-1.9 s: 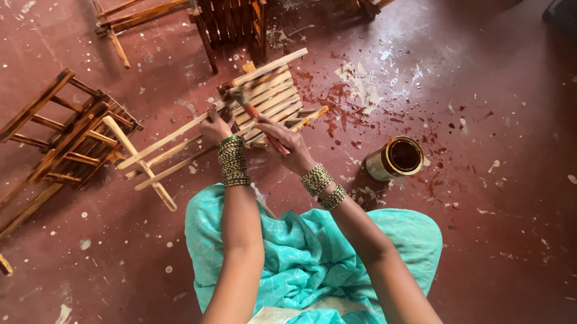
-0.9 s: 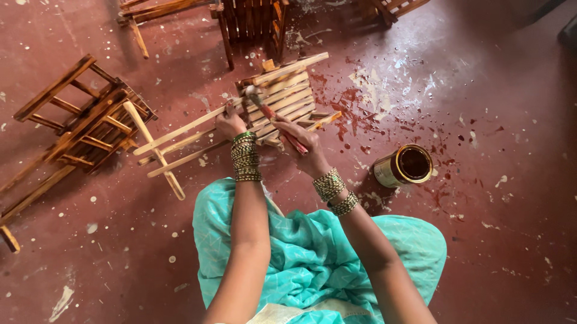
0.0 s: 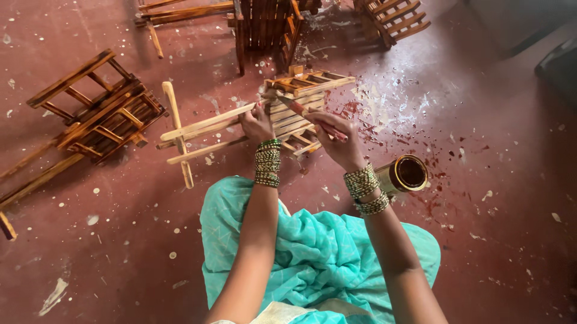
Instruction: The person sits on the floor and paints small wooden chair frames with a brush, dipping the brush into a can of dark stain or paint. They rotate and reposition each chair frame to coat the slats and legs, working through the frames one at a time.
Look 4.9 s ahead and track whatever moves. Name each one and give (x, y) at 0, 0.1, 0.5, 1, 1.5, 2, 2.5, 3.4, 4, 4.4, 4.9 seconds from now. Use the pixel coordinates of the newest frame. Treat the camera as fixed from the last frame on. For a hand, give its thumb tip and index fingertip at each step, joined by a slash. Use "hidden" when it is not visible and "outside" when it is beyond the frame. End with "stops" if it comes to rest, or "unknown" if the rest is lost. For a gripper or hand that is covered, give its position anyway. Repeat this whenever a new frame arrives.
pale slatted wooden frame with long poles: (281, 117) (283, 116) (286, 115) (292, 113) (292, 115) (293, 115) (298, 112) (289, 113) (279, 114) stops
red-handled paintbrush: (307, 114) (308, 116) (310, 113) (317, 94) (312, 106) (309, 102) (316, 95) (327, 117) (319, 117) (319, 107) (310, 115)
left hand: (256, 95)/(250, 97) (256, 95)/(250, 99) (261, 96)/(253, 99) (273, 96)/(265, 96) (274, 96)/(267, 98) (276, 96)/(266, 99) (282, 94)/(272, 94) (266, 95)/(259, 99) (253, 101)/(246, 100) stops
right hand: (317, 125)/(308, 112) (317, 130)/(311, 116) (320, 130)/(312, 115) (321, 96)/(316, 85) (315, 110)/(308, 100) (309, 103)/(302, 94) (316, 95)/(310, 88) (330, 125)/(326, 113) (325, 129)/(320, 118) (335, 109)/(329, 101) (323, 125)/(311, 114)

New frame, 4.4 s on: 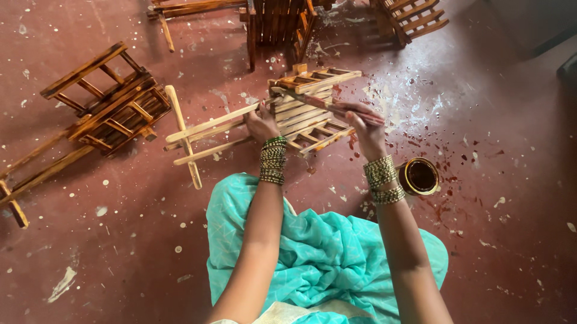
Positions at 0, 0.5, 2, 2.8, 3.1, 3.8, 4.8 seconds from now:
pale slatted wooden frame with long poles: (286, 111) (285, 114) (282, 112) (285, 111) (290, 111) (272, 109) (272, 110)
red-handled paintbrush: (328, 106) (319, 114) (345, 108) (414, 168) (444, 199) (434, 193) (417, 181)
left hand: (259, 98)/(253, 98) (258, 98)/(253, 99) (251, 98)/(249, 99) (261, 93)/(259, 95) (269, 90)/(266, 91) (244, 90)/(248, 94) (240, 97)/(245, 99)
right hand: (345, 108)/(338, 100) (331, 124)/(319, 113) (342, 94)/(343, 83) (428, 190)/(426, 176) (456, 220)/(457, 207) (444, 195)/(447, 189) (412, 176)/(417, 173)

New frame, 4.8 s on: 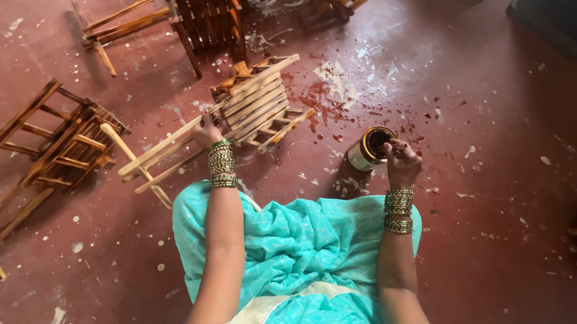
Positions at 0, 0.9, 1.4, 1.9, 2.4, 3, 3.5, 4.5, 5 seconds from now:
pale slatted wooden frame with long poles: (239, 110) (247, 112) (246, 110) (250, 110) (260, 111) stops
red-handled paintbrush: (393, 147) (392, 148) (395, 147) (395, 147) (393, 142) (414, 142) (431, 158) (382, 135) (373, 146)
left hand: (204, 104)/(209, 105) (222, 93)/(225, 103) (221, 94)/(224, 91) (232, 91)/(231, 107) (241, 98)/(246, 100) (245, 104)/(250, 102) (231, 104)/(236, 101) (235, 107)/(239, 104) (235, 105)/(240, 104)
right hand: (387, 143)/(392, 139) (389, 144)/(394, 142) (393, 146)/(397, 141) (395, 142)/(399, 140) (395, 134)/(397, 132) (423, 137)/(423, 135) (451, 163)/(450, 158) (418, 150)/(409, 145) (404, 152)/(394, 149)

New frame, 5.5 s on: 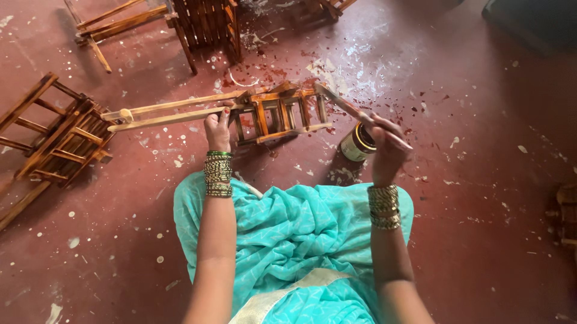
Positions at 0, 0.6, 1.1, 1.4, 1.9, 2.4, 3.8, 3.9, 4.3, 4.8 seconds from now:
red-handled paintbrush: (363, 117) (340, 137) (339, 149) (326, 158) (347, 139) (322, 138) (344, 143) (330, 147) (352, 143) (349, 144)
left hand: (228, 100)/(226, 112) (229, 99)/(229, 113) (226, 97)/(231, 102) (226, 98)/(231, 103) (228, 98)/(233, 101) stops
right hand: (377, 127)/(378, 119) (345, 152)/(345, 141) (346, 165)/(345, 154) (334, 177)/(334, 166) (355, 157)/(356, 145) (331, 154)/(329, 142) (378, 151)/(369, 145) (362, 154)/(354, 146) (375, 152)/(372, 143) (369, 149)/(365, 143)

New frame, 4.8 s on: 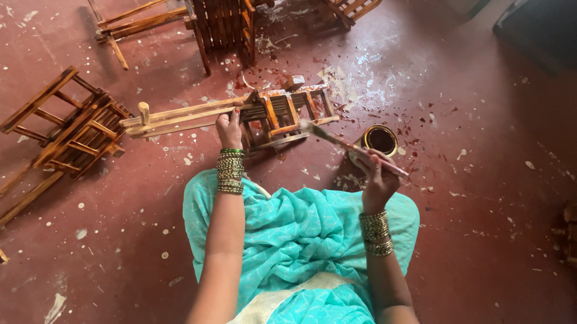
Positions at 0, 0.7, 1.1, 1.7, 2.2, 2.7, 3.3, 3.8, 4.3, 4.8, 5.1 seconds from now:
red-handled paintbrush: (355, 151) (358, 146) (387, 134) (355, 129) (377, 118) (366, 133) (377, 129) (359, 141) (382, 141) (365, 125) (333, 125)
left hand: (238, 101)/(242, 99) (235, 101)/(239, 98) (236, 101)/(239, 105) (235, 101)/(238, 104) (233, 100)/(236, 109) (235, 102)/(238, 109) (236, 103)/(240, 100) (233, 103)/(237, 102) (234, 99)/(235, 113) (236, 103)/(239, 101) (236, 102)/(232, 119)
right hand: (375, 157)/(371, 151) (380, 154)/(375, 148) (396, 145)/(398, 138) (360, 141)/(360, 132) (385, 133)/(385, 124) (373, 139)/(371, 133) (407, 129)/(400, 128) (394, 147)/(382, 141) (410, 145)/(402, 143) (372, 142)/(370, 132) (339, 142)/(339, 131)

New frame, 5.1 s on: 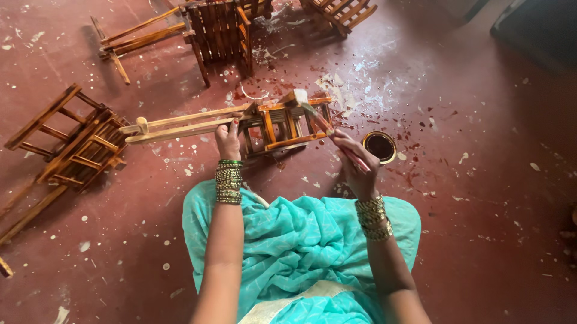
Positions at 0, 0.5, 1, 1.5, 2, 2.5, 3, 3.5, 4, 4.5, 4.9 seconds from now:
pale slatted wooden frame with long poles: (261, 122) (264, 123) (264, 124) (268, 121) (266, 122) (264, 121) (260, 122) (258, 119) (254, 122) (260, 121) (251, 117)
red-handled paintbrush: (332, 132) (341, 125) (292, 149) (321, 143) (310, 143) (361, 131) (313, 163) (332, 167) (363, 164) (373, 168) (377, 168)
left hand: (236, 111)/(232, 128) (241, 112)/(242, 121) (243, 110)/(241, 124) (245, 109)/(249, 115) (243, 112)/(247, 111) (241, 110)/(240, 125) (236, 112)/(240, 110) (235, 109)/(235, 124) (229, 106)/(234, 112) (235, 109)/(237, 107) (215, 106)/(222, 108)
right hand: (338, 149)/(337, 138) (342, 134)/(342, 125) (299, 173)/(298, 162) (330, 163)/(329, 152) (315, 162)/(315, 151) (366, 143)/(366, 137) (323, 182)/(323, 171) (336, 190)/(336, 182) (362, 176)/(365, 166) (371, 178)/(375, 169) (377, 180)/(380, 171)

